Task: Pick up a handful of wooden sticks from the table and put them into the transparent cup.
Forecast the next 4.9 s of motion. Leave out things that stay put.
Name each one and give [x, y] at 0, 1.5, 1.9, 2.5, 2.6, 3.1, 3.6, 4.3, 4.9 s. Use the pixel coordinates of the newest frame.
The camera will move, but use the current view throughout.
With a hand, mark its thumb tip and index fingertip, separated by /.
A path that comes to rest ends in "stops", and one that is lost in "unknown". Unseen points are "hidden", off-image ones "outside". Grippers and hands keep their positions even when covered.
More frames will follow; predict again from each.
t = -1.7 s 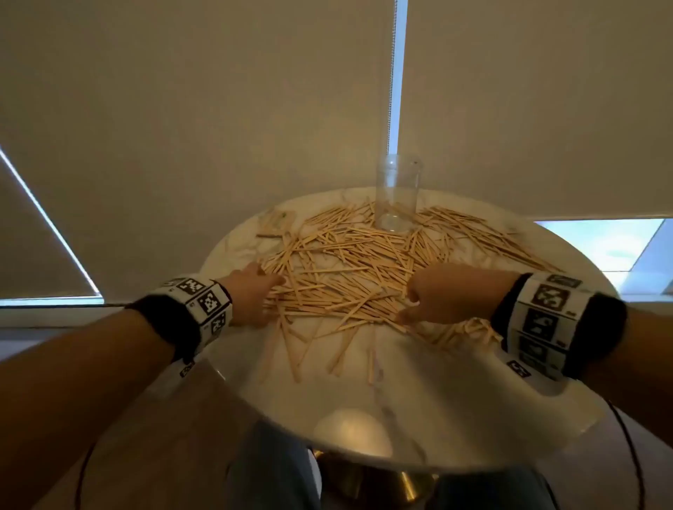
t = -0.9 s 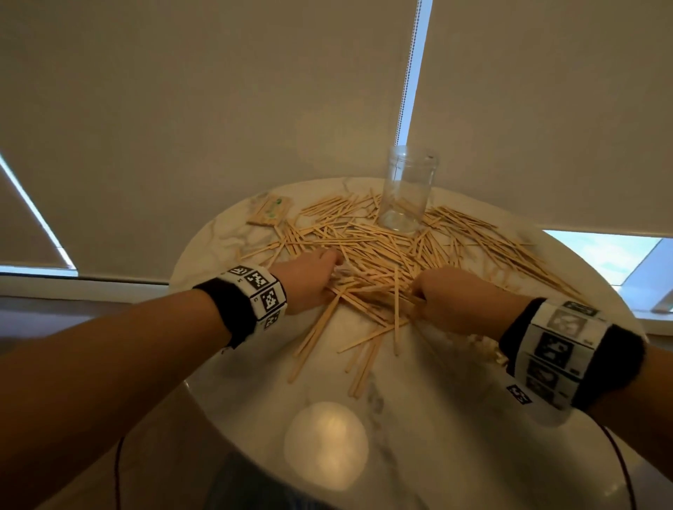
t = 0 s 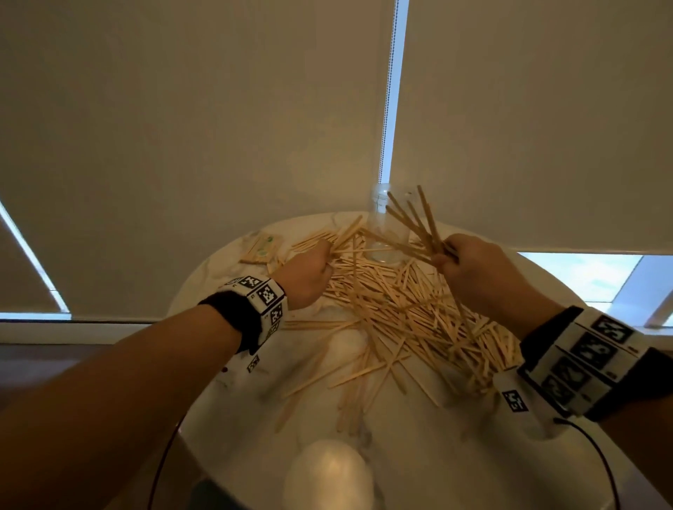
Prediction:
bundle of wooden sticks: [426, 237] [332, 216] [285, 214] [354, 237] [355, 239] [363, 259] [350, 248] [376, 276] [388, 262]
left hand: [329, 262]/[329, 261] [334, 208]/[341, 211] [288, 208]/[296, 213] [364, 234]/[369, 255] [366, 238]/[373, 253] [376, 223]/[383, 239] [355, 232]/[367, 239] [374, 226]/[373, 249] [389, 243]/[379, 263]
right hand: [432, 250]/[433, 258] [352, 290]/[356, 298] [385, 289]/[389, 295] [363, 274]/[364, 280] [372, 243]/[380, 250] [377, 199]/[386, 188] [354, 267]/[360, 282] [374, 296]/[393, 306] [392, 250]/[413, 261]

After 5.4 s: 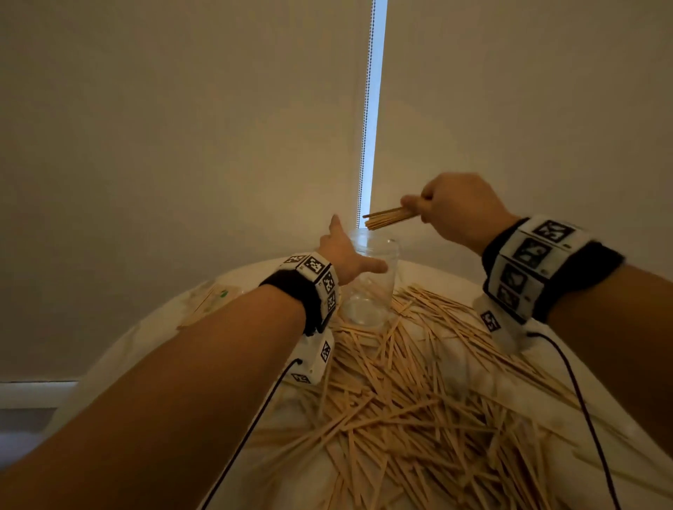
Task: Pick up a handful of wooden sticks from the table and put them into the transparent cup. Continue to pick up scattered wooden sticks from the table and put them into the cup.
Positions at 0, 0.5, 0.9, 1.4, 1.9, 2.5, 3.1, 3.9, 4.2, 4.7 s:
bundle of wooden sticks: [397, 215] [372, 277] [370, 297] stops
bundle of wooden sticks: hidden hidden hidden hidden hidden outside [438, 472] [362, 373] [314, 356] [315, 339]
left hand: [388, 266]/[334, 219] [390, 265]/[350, 230] [379, 288]/[338, 268] outside [325, 473]/[281, 428] [321, 458]/[280, 454] [309, 452]/[294, 450] [361, 319]/[361, 385] [326, 329]/[327, 363] [331, 325]/[340, 359]
right hand: [403, 196]/[425, 219] [364, 240]/[372, 242] [402, 260]/[416, 265] [535, 433]/[607, 468] [420, 475]/[482, 498] outside/[429, 492] [435, 475]/[444, 483] [354, 383]/[350, 387] [321, 393]/[319, 392] [349, 359]/[351, 324]

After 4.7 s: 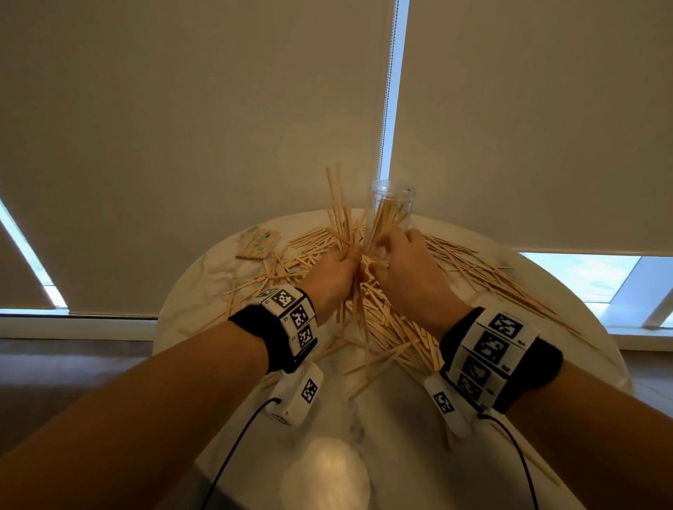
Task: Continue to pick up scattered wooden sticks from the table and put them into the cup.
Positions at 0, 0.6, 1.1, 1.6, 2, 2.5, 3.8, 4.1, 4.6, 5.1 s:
bundle of wooden sticks: [347, 250] [337, 221] [347, 238] [381, 261] [381, 275] [347, 246] [381, 277] [363, 265] [425, 178] [390, 220]
left hand: [359, 241]/[365, 265] [348, 221]/[356, 235] [367, 233]/[361, 264] [412, 273]/[403, 285] [417, 275]/[403, 294] [353, 222]/[362, 238] [393, 252]/[371, 285] [363, 246]/[363, 260] [373, 215]/[362, 214] [406, 213]/[376, 196]
right hand: [372, 262]/[374, 240] [338, 301]/[355, 296] [377, 221]/[390, 207] [401, 201]/[398, 191] [380, 212]/[380, 239] [344, 305]/[345, 294] [385, 295]/[392, 283] [377, 253]/[385, 275] [435, 156]/[453, 181] [388, 188]/[394, 190]

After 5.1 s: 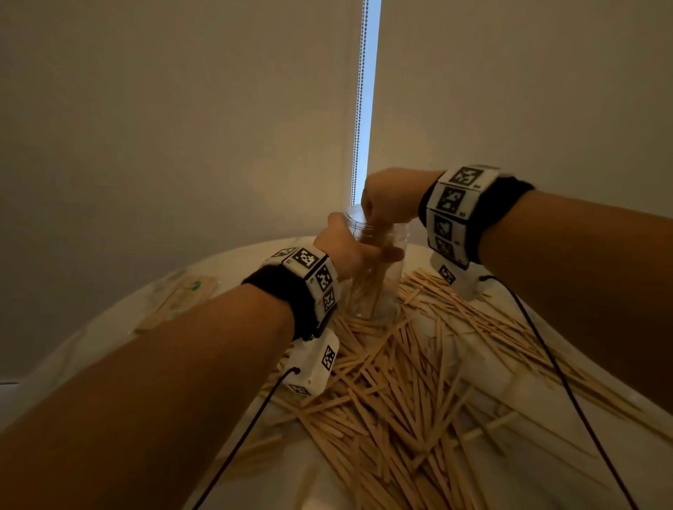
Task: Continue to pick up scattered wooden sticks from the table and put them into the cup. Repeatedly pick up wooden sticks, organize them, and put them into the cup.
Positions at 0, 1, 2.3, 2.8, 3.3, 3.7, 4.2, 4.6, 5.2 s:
bundle of wooden sticks: [373, 258] [373, 285] hidden hidden hidden hidden hidden hidden hidden
bundle of wooden sticks: hidden hidden hidden hidden [448, 493] [414, 411] [327, 402] [194, 357] [358, 391]
left hand: [399, 253]/[352, 226] [362, 301]/[327, 287] outside outside [263, 440]/[263, 485] [322, 364]/[326, 442] [300, 342]/[321, 364] [202, 312]/[225, 325] [399, 399]/[372, 452]
right hand: [370, 215]/[378, 217] [393, 247]/[410, 265] outside outside outside [468, 470]/[457, 505] [382, 498]/[363, 488] [400, 420]/[384, 425] [383, 355]/[353, 365]

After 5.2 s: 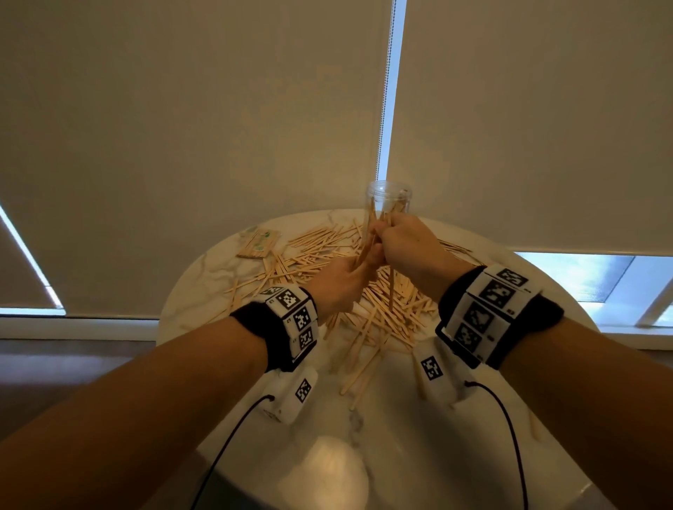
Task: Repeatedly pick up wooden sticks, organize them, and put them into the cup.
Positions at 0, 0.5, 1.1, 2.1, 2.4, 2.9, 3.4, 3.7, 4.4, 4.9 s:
bundle of wooden sticks: [370, 249] [372, 256] [239, 301] [311, 301] [418, 283] [435, 274] [426, 253] [408, 252] [345, 227] [297, 213]
left hand: [384, 241]/[375, 282] [383, 256]/[391, 265] [254, 259]/[246, 267] [325, 314]/[300, 313] [320, 311]/[310, 308] [316, 314]/[303, 310] [318, 294]/[307, 303] [327, 284]/[331, 287] [351, 221]/[358, 231] [307, 187]/[310, 204]
right hand: [382, 236]/[369, 239] [378, 216]/[370, 224] [372, 279]/[406, 288] [399, 305]/[414, 299] [410, 294]/[425, 296] [431, 288]/[433, 301] [420, 268]/[417, 277] [402, 269]/[397, 275] [354, 273]/[360, 282] [360, 302]/[360, 296]

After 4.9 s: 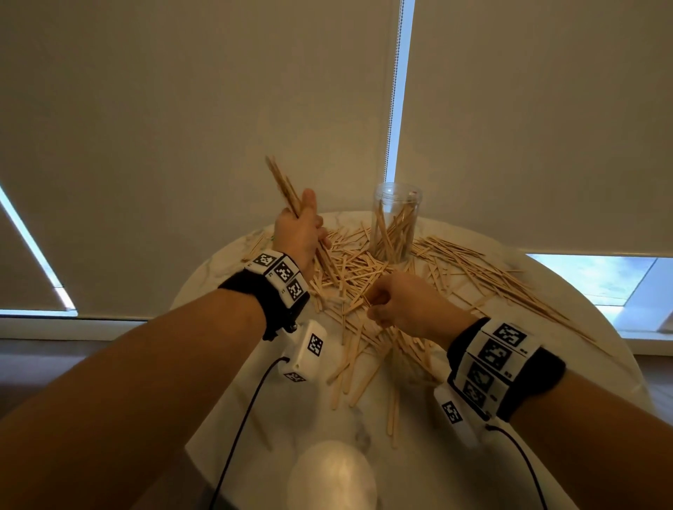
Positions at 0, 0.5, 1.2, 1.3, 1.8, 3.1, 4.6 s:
bundle of wooden sticks: [302, 219] [356, 252] [375, 269] [367, 264] [351, 240] [378, 289] [368, 275]
left hand: [311, 192]/[315, 209] [372, 230]/[383, 246] [408, 253]/[398, 269] [394, 236]/[391, 254] [361, 223]/[375, 246] [389, 268]/[352, 299] [355, 227]/[369, 261]
right hand: [367, 311]/[367, 305] [366, 238]/[375, 230] [368, 196]/[367, 218] [369, 187]/[375, 184] [345, 292]/[349, 284] [385, 309]/[386, 287] [405, 272]/[415, 282]

